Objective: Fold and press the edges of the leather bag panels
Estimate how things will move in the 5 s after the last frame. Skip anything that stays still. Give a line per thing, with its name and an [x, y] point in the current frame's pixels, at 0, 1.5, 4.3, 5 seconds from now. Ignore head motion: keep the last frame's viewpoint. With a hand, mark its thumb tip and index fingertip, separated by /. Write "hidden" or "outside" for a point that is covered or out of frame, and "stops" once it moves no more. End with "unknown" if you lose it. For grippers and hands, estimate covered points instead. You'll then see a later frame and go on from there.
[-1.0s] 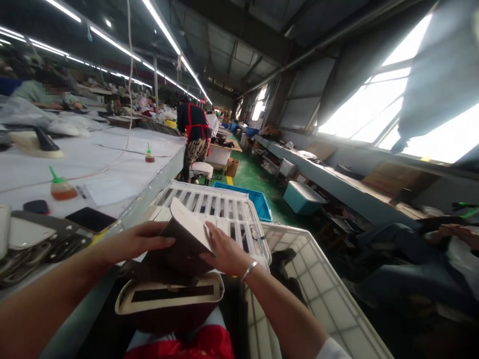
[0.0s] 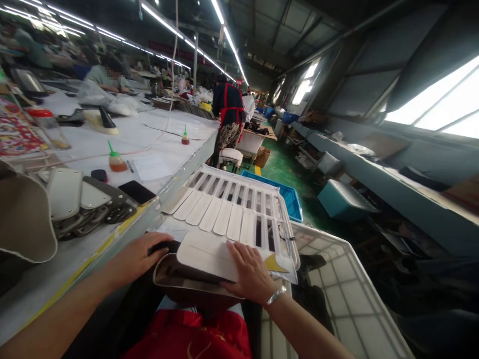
dark leather liner with white oval base: [206, 259] [208, 275] hidden [197, 275]
olive-brown leather bag body: [191, 289] [182, 261] hidden [198, 262]
left hand: [169, 252]/[173, 243] [199, 310]/[215, 280] unknown
right hand: [224, 285]/[226, 243] [248, 272]/[245, 262] unknown

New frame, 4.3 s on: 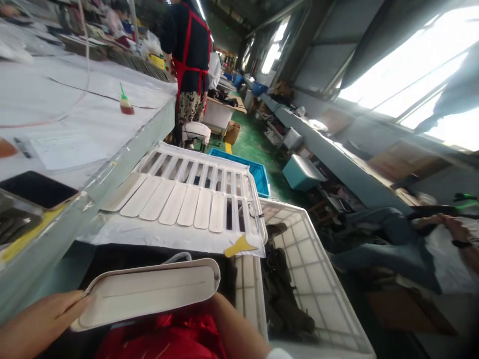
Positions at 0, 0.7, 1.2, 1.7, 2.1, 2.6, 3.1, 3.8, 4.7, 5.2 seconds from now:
dark leather liner with white oval base: hidden [148, 289] [157, 290] [157, 287] [160, 288] [160, 288] [158, 287] [158, 287] [149, 299] [146, 294]
olive-brown leather bag body: hidden [151, 267] [176, 263] [176, 260] [178, 260] [179, 260] [177, 259] [178, 258] [181, 266] [180, 260]

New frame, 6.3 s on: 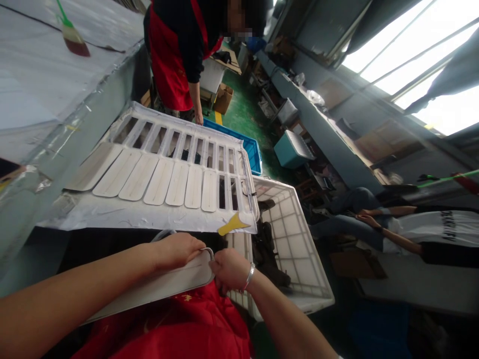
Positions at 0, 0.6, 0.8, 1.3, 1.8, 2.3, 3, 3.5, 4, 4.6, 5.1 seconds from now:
dark leather liner with white oval base: [161, 285] [156, 287] [158, 286] [153, 284] [155, 287] [156, 288] [153, 277] [136, 290] [140, 290] [155, 291] [158, 291]
olive-brown leather bag body: hidden hidden hidden hidden hidden hidden [174, 247] [170, 249] [175, 250] [195, 250] [194, 249]
left hand: [203, 253]/[205, 258] [203, 253]/[204, 259] [203, 252]/[205, 259] [201, 249]/[196, 258] [201, 251]/[198, 259] [202, 251]/[199, 258] [89, 216]/[108, 217] [82, 285]/[66, 294] [107, 273]/[120, 248] [186, 262]/[198, 261] unknown
right hand: [212, 266]/[221, 284] [211, 263]/[218, 276] [213, 254]/[217, 275] [210, 261]/[216, 273] [208, 260]/[215, 271] [209, 261]/[215, 267] [201, 261]/[213, 268] [210, 269]/[216, 271] [209, 265]/[215, 262] [205, 255]/[209, 257] [206, 256]/[209, 258]

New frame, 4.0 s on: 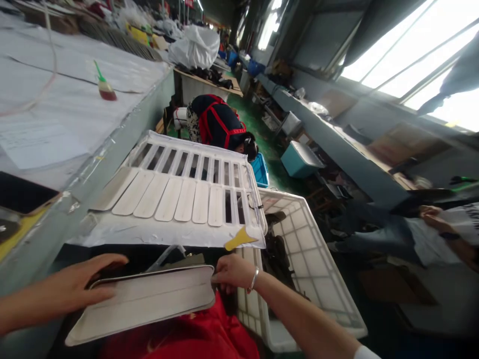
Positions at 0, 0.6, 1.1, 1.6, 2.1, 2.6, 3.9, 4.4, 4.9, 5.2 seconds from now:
dark leather liner with white oval base: [146, 302] [160, 304] [163, 304] [174, 302] [175, 302] [163, 301] [150, 299] [130, 310] [131, 301] [131, 304]
olive-brown leather bag body: [180, 263] [198, 263] [197, 263] [196, 263] [190, 262] [177, 263] [129, 275] [145, 282] [152, 274] [150, 276]
left hand: [119, 285]/[131, 261] [189, 275]/[201, 274] unknown
right hand: [212, 279]/[218, 277] [208, 269]/[212, 272] [209, 270]/[212, 272] [205, 275]/[213, 273] [199, 273]/[196, 272] [186, 273]/[180, 271] [131, 278]/[129, 277] [209, 321]/[206, 311] [207, 300]/[208, 303] [209, 301]/[210, 300]

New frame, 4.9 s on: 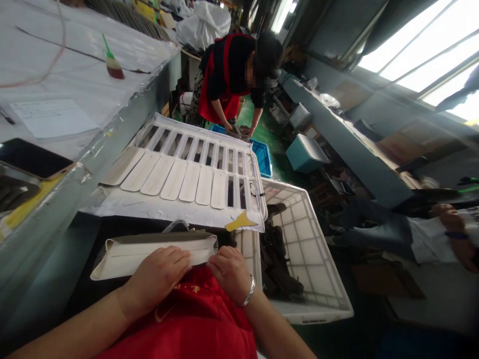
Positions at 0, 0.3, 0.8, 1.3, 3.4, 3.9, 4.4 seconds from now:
dark leather liner with white oval base: [142, 257] [143, 260] [140, 261] [141, 255] [152, 250] [149, 251] [173, 258]
olive-brown leather bag body: [161, 237] [159, 239] [155, 241] [152, 238] [157, 235] [150, 237] [187, 241]
left hand: [186, 267]/[192, 264] [186, 268]/[191, 269] [188, 264]/[190, 267] [183, 260]/[185, 260] [106, 264]/[103, 270] [96, 267]/[92, 271] [165, 275]/[175, 249]
right hand: [210, 264]/[211, 267] [211, 265]/[212, 265] [202, 260]/[195, 276] unknown

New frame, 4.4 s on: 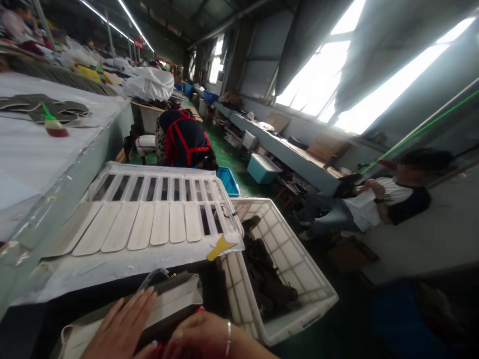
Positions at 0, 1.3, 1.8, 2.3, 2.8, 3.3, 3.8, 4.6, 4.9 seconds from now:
dark leather liner with white oval base: [153, 311] [179, 303] [174, 304] [179, 298] [125, 320] [122, 324] [122, 320] [131, 314] [130, 315]
olive-brown leather bag body: [166, 286] [174, 280] [171, 280] [171, 275] [129, 305] [125, 302] [124, 301] [135, 295] [131, 296]
yellow plastic scraper: [221, 247] [221, 246] [223, 239] [225, 232] [208, 284] [207, 275] stops
left hand: [146, 336]/[153, 301] [153, 312]/[172, 289] [154, 309]/[173, 287] [167, 303]/[183, 279] [181, 312]/[184, 275] [194, 303]/[186, 273] [191, 301]/[187, 273] [194, 299]/[190, 258] [195, 301]/[189, 260]
right hand: [173, 338]/[167, 356] [215, 247]/[215, 254] unknown

